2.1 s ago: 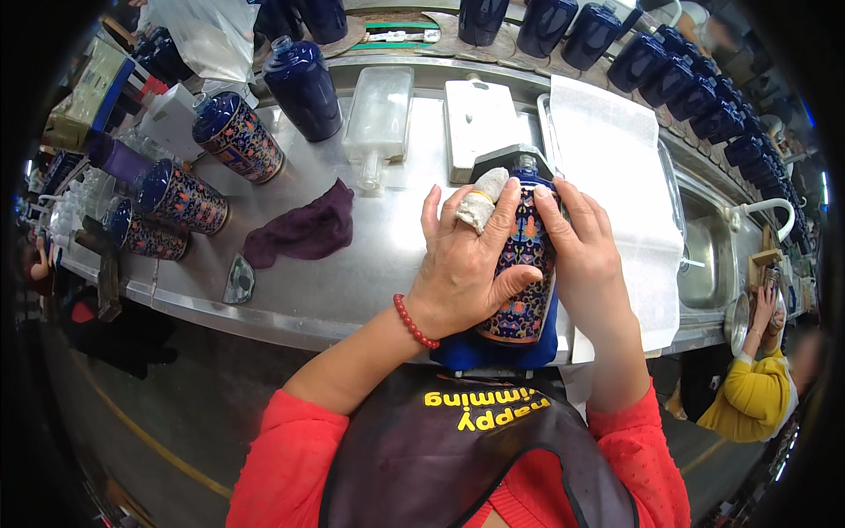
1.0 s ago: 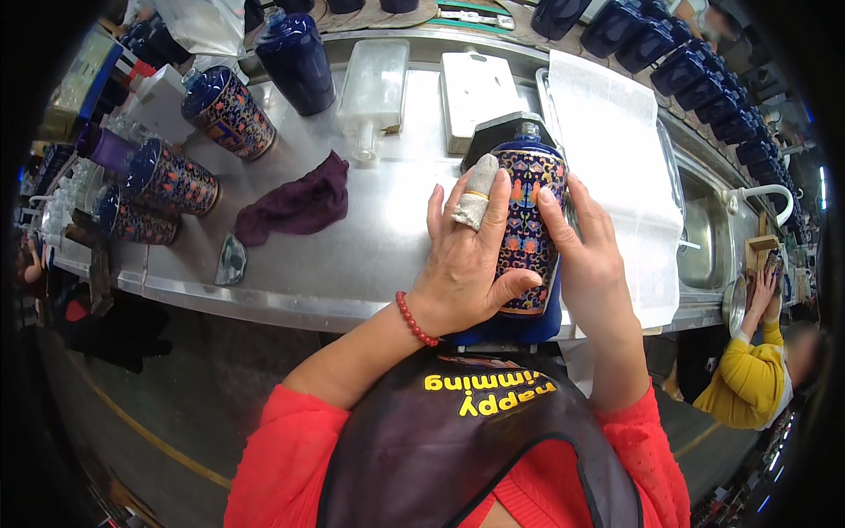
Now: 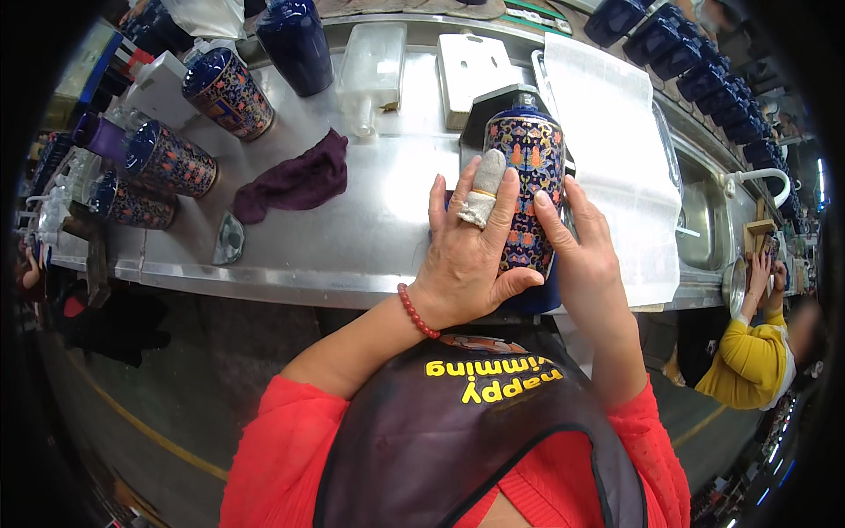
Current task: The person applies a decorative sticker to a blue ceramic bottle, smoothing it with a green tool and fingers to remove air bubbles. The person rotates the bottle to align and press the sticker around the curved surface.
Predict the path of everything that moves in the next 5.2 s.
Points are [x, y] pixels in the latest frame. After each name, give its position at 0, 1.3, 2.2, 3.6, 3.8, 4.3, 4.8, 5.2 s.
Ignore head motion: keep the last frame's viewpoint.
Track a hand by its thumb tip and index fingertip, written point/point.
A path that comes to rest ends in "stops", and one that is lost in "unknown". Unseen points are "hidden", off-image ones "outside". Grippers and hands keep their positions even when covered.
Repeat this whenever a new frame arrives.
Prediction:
left hand: [543, 290]/[508, 174] [557, 240]/[505, 123] [561, 228]/[507, 116] [532, 316]/[502, 197] [530, 317]/[507, 206] [522, 319]/[511, 223] [513, 327]/[509, 240] [512, 330]/[511, 255]
right hand: [559, 243]/[533, 196] [570, 202]/[545, 136] [573, 192]/[544, 125] [562, 268]/[542, 206] [558, 275]/[539, 213] [555, 284]/[534, 228] [559, 291]/[535, 233] [556, 297]/[527, 248]

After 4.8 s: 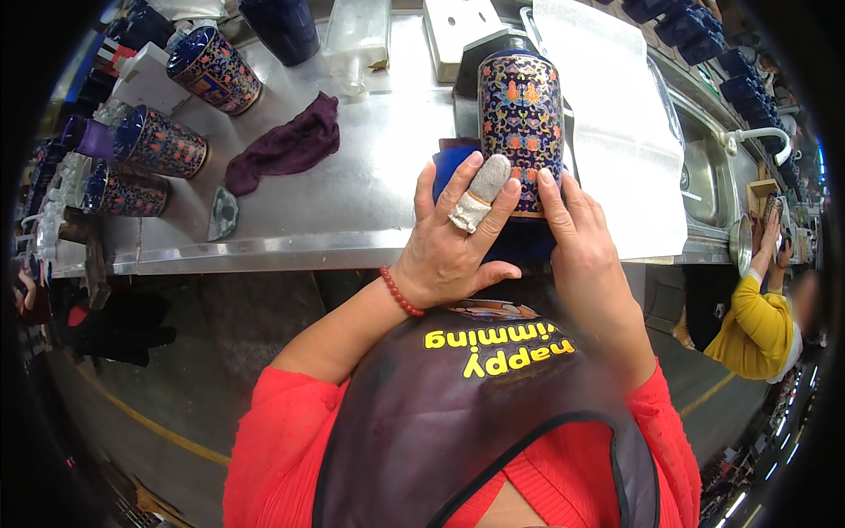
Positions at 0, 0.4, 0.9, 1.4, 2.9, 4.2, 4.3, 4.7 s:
left hand: [523, 277]/[511, 184] [522, 280]/[514, 200] [518, 288]/[515, 208] [530, 199]/[557, 125] [534, 144]/[496, 66] [530, 150]/[509, 64] [530, 147]/[509, 63] [520, 146]/[493, 65]
right hand: [567, 238]/[538, 175] [564, 244]/[530, 190] [568, 245]/[546, 186] [568, 236]/[559, 177] [538, 121]/[535, 65] [526, 123]/[543, 61] [526, 121]/[544, 62] [538, 131]/[561, 73]

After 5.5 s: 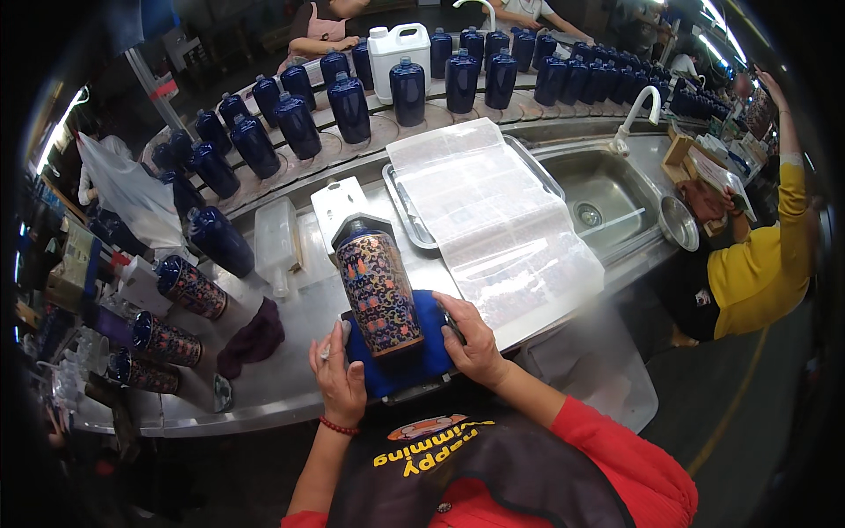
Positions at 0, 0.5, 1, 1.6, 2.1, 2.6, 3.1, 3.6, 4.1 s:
left hand: [361, 363]/[335, 323] [355, 362]/[333, 325] stops
right hand: [447, 329]/[440, 295] [435, 331]/[431, 297] stops

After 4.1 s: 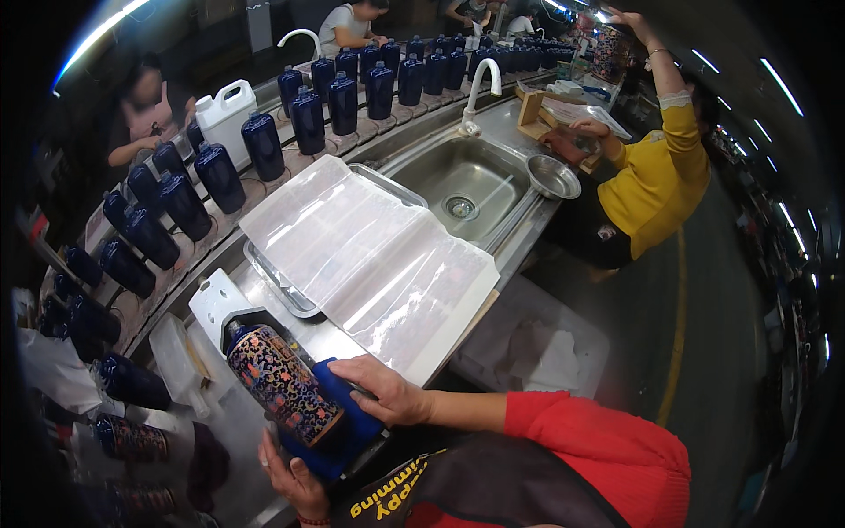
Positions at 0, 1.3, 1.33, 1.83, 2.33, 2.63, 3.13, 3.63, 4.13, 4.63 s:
flat green scraper: hidden [374, 361] [377, 359] [329, 397] [323, 339] hidden hidden hidden hidden hidden
left hand: [294, 457]/[263, 430] [334, 434]/[266, 410] [334, 432]/[265, 408] [340, 434]/[269, 406] [334, 442]/[256, 386] [332, 430]/[256, 371] [321, 415]/[248, 361] [316, 403]/[240, 350] [305, 396]/[241, 349] [311, 394]/[243, 347]
right hand: [355, 396]/[334, 367] [371, 372]/[358, 347] [373, 368]/[362, 345] [334, 394]/[313, 392] [314, 332]/[307, 312] [321, 356]/[273, 350] [316, 360]/[269, 349] [318, 353]/[269, 338] [315, 348]/[264, 334] [305, 351]/[253, 338]

